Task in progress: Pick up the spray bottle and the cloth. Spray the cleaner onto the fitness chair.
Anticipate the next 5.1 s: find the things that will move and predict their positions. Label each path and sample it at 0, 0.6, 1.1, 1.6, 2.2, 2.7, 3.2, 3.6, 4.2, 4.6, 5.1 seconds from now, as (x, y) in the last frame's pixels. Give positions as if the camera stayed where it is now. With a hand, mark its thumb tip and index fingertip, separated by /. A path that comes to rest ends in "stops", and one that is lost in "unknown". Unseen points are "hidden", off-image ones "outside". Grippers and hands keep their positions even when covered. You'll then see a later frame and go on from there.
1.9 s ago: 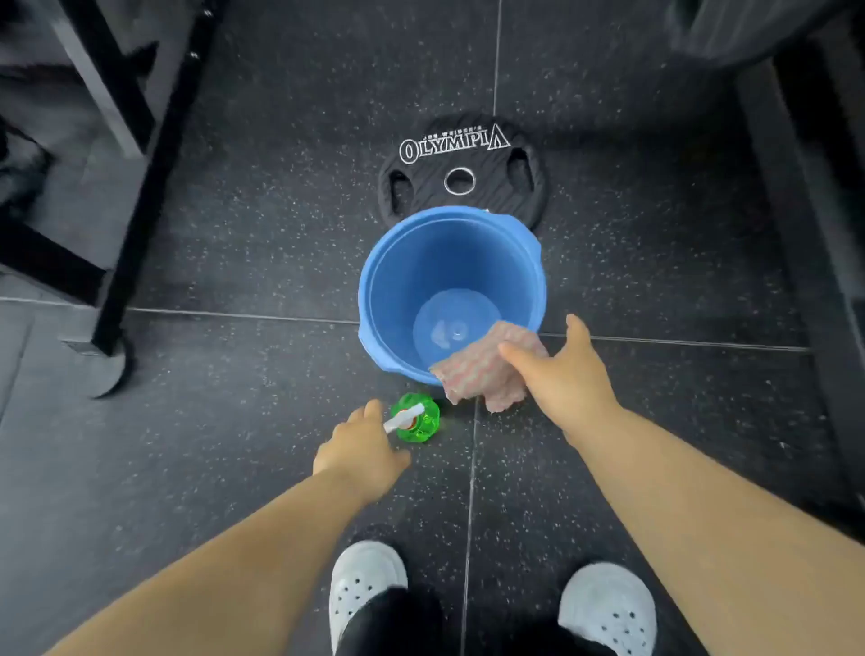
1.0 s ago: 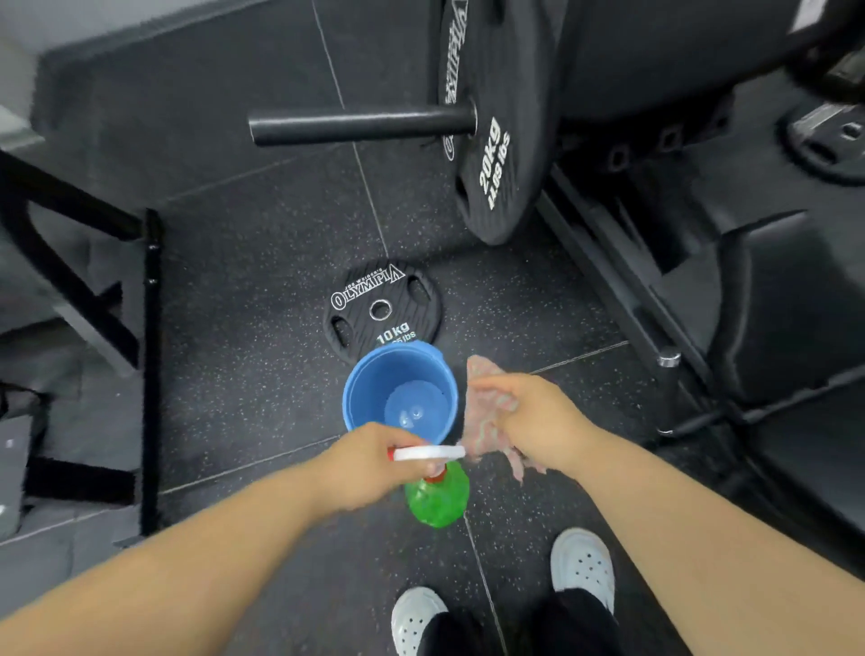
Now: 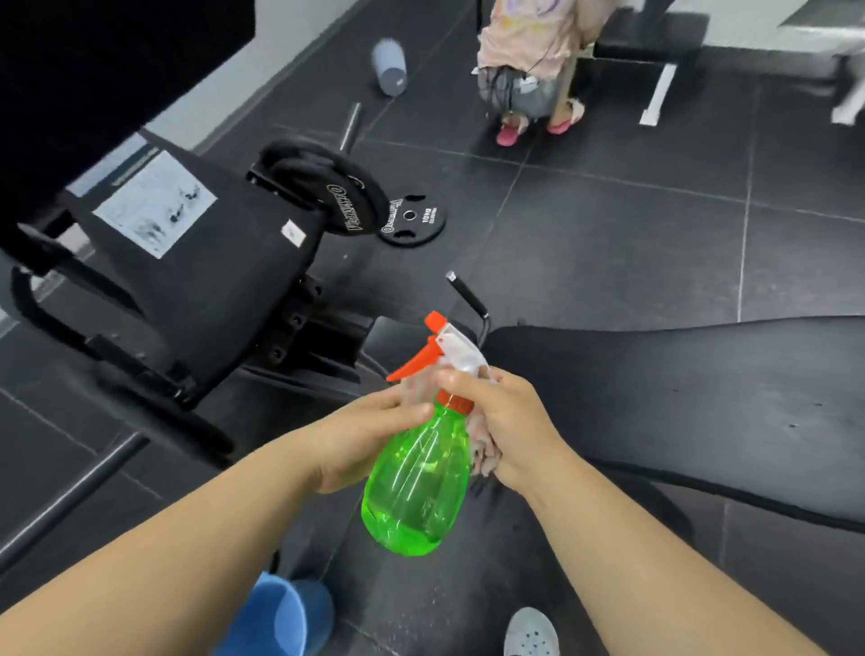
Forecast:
green spray bottle: (420, 465) (706, 335) outside outside outside (818, 492) (715, 458) (642, 406) (568, 366) (549, 364) (493, 386)
pink striped cloth: (476, 436) (617, 298) (718, 353) (798, 364) (747, 360) (656, 330) (573, 313) (517, 305) (447, 299) (421, 308) (394, 383)
left hand: (446, 399)/(463, 393) (628, 253)/(625, 278) (740, 316)/(750, 330) (822, 325)/(818, 332) (768, 327)/(759, 335) (664, 303)/(673, 311) (576, 293)/(588, 297) (517, 288)/(531, 295) (446, 283)/(460, 286) (419, 294)/(432, 298) (386, 368)/(401, 371)
right hand: (434, 380)/(439, 386) (716, 299)/(703, 322) outside outside outside (795, 432)/(775, 424) (691, 404)/(675, 405) (621, 371)/(611, 374) (551, 341)/(548, 349) (536, 344)/(530, 341) (477, 392)/(488, 388)

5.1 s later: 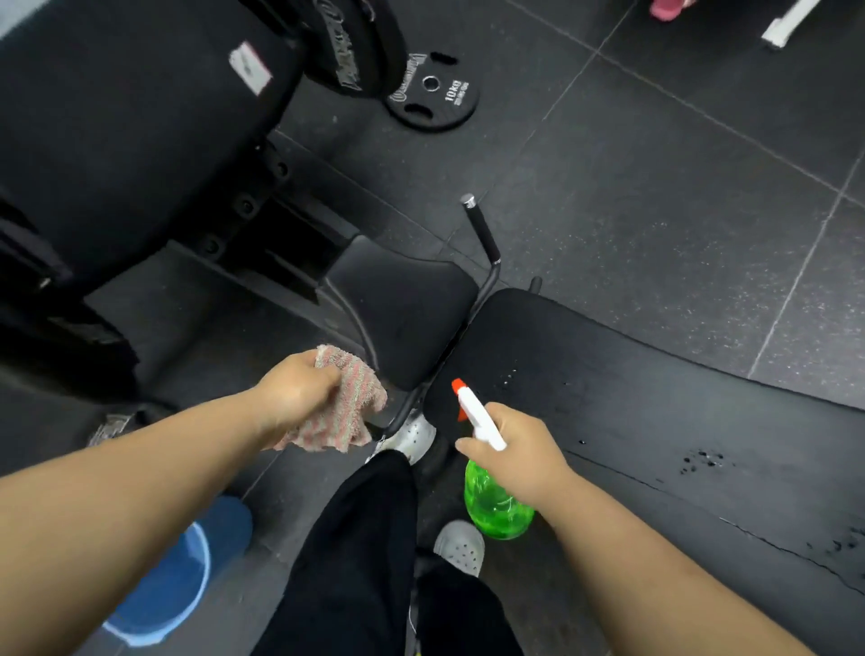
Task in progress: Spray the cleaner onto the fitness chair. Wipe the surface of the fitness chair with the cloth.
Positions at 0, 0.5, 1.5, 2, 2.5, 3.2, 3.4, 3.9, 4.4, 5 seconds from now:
green spray bottle: (496, 487) (333, 512) (308, 508) (319, 500) stops
pink striped cloth: (341, 402) (186, 587) (231, 545) (353, 516) (781, 592) outside outside outside outside outside
left hand: (333, 375)/(355, 382) (172, 567)/(184, 561) (221, 531)/(228, 526) (351, 492)/(368, 496) (827, 574)/(799, 556) outside outside outside outside outside
right hand: (462, 442)/(480, 443) (308, 525)/(303, 526) (303, 516)/(294, 503) (452, 503)/(433, 490) outside outside outside outside outside outside

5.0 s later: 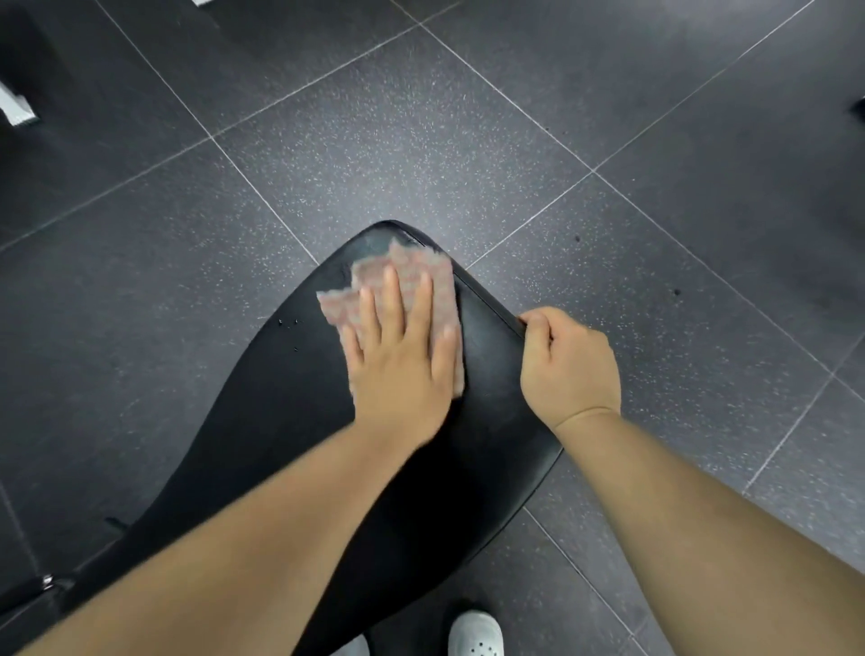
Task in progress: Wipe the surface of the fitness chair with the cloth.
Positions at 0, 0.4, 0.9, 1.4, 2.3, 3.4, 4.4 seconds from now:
pink striped cloth: (396, 308) (432, 356) (484, 353) (402, 326) (347, 417) (435, 530) (354, 537)
left hand: (440, 325)/(413, 270) (476, 395)/(470, 334) (539, 361)/(512, 299) (447, 306)/(397, 277) (379, 412)/(342, 376) (395, 554)/(384, 490) (351, 591)/(284, 601)
right hand: (540, 315)/(517, 315) (533, 317)/(515, 327) (530, 319)/(503, 336) (459, 263)/(440, 266) (417, 238)/(427, 266) (343, 506)/(315, 491) (371, 567)/(310, 570)

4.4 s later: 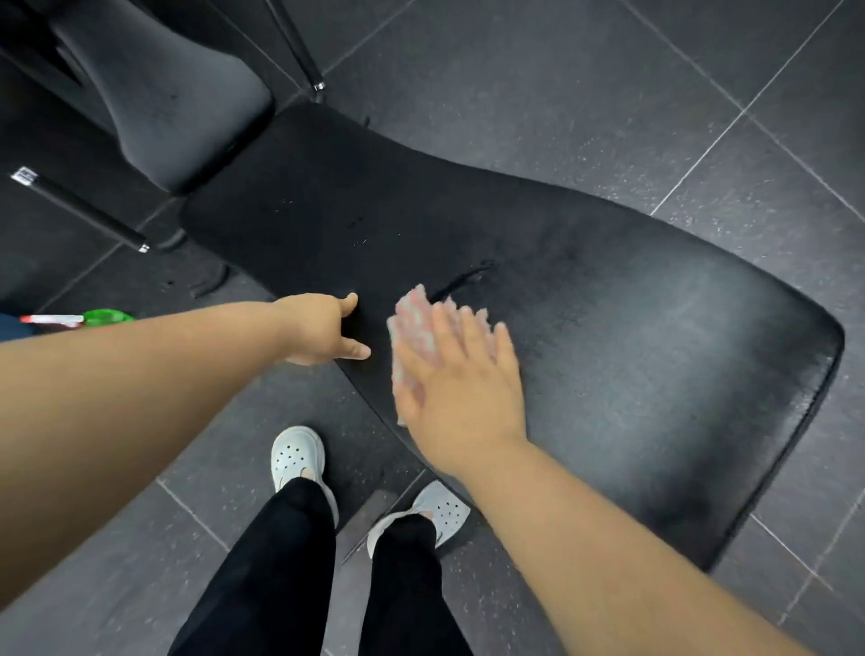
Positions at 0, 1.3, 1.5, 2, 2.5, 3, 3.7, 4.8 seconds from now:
pink striped cloth: (435, 345) (440, 357) (349, 316) (387, 326) (434, 330) (418, 344) (338, 249) (409, 216)
left hand: (369, 346)/(350, 285) (516, 385)/(521, 338) (391, 300)/(375, 267) (431, 329)/(414, 290) (440, 367)/(479, 324) (427, 373)/(470, 331) (356, 257)/(379, 246) (431, 225)/(455, 218)
right hand: (410, 367)/(403, 307) (564, 265)/(569, 229) (540, 259)/(543, 225) (541, 258)/(540, 226) (552, 328)/(566, 293) (516, 363)/(558, 327) (484, 326)/(514, 278) (519, 315)/(522, 278)

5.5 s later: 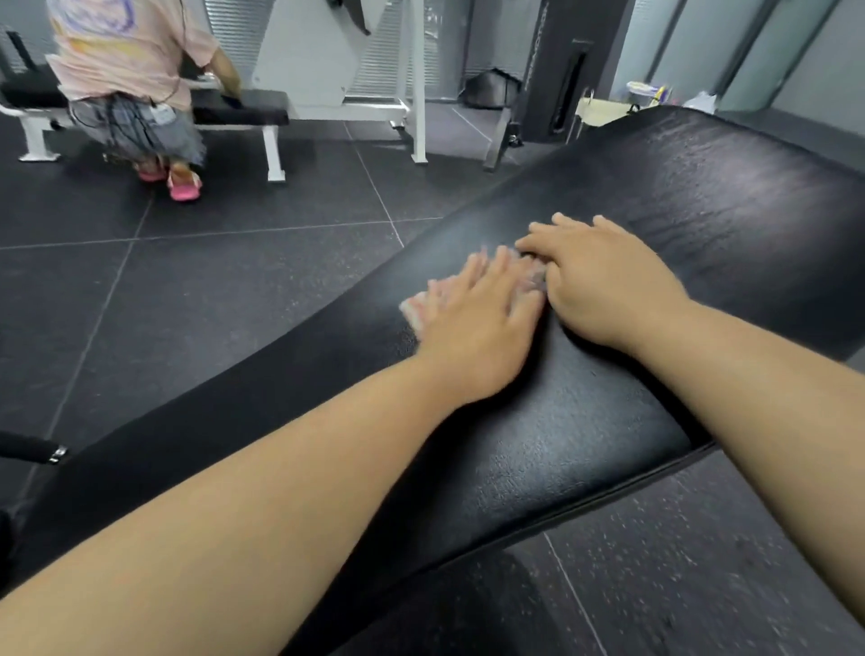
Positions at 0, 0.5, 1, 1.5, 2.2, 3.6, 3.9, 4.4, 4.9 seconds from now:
pink striped cloth: (472, 289) (438, 275) (376, 301) (317, 331) (390, 263) (178, 438) (304, 348) (288, 452) (277, 512)
left hand: (525, 286)/(527, 261) (481, 260)/(473, 211) (407, 274)/(414, 267) (352, 300)/(347, 292) (428, 231)/(429, 229) (206, 412)/(222, 404) (335, 348)/(365, 335) (311, 430)/(329, 403) (310, 489)/(317, 450)
right hand: (551, 255)/(513, 241) (552, 224)/(514, 215) (525, 216)/(490, 208) (517, 212)/(495, 205) (506, 213)/(489, 205) (385, 314)/(359, 304) (383, 311)/(359, 308) (379, 317)/(363, 313) (287, 384)/(269, 374)

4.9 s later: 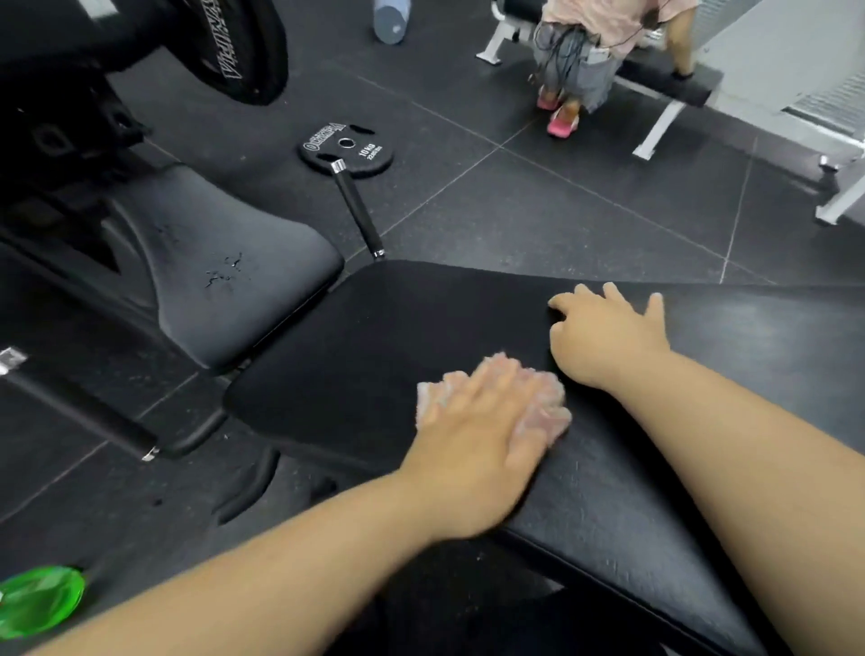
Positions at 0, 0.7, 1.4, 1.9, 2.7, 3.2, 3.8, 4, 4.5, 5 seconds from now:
pink striped cloth: (495, 400) (368, 378) (335, 358) (408, 369) (464, 326) (438, 334) (367, 354) (403, 336) (345, 356) (373, 312)
left hand: (533, 409)/(556, 386) (399, 383)/(414, 367) (368, 357)/(371, 362) (324, 345)/(343, 327) (338, 362)/(343, 346) (295, 378)/(283, 365) (292, 379)/(284, 362) (284, 382)/(288, 366) (269, 386)/(248, 378) (255, 378)/(243, 368)
right hand: (568, 318)/(553, 300) (536, 335)/(518, 315) (520, 322)/(506, 314) (397, 395)/(372, 367) (459, 346)/(442, 325) (425, 359)/(415, 350) (359, 384)/(352, 376) (411, 345)/(371, 334) (347, 364)/(317, 352) (365, 320)/(349, 306)

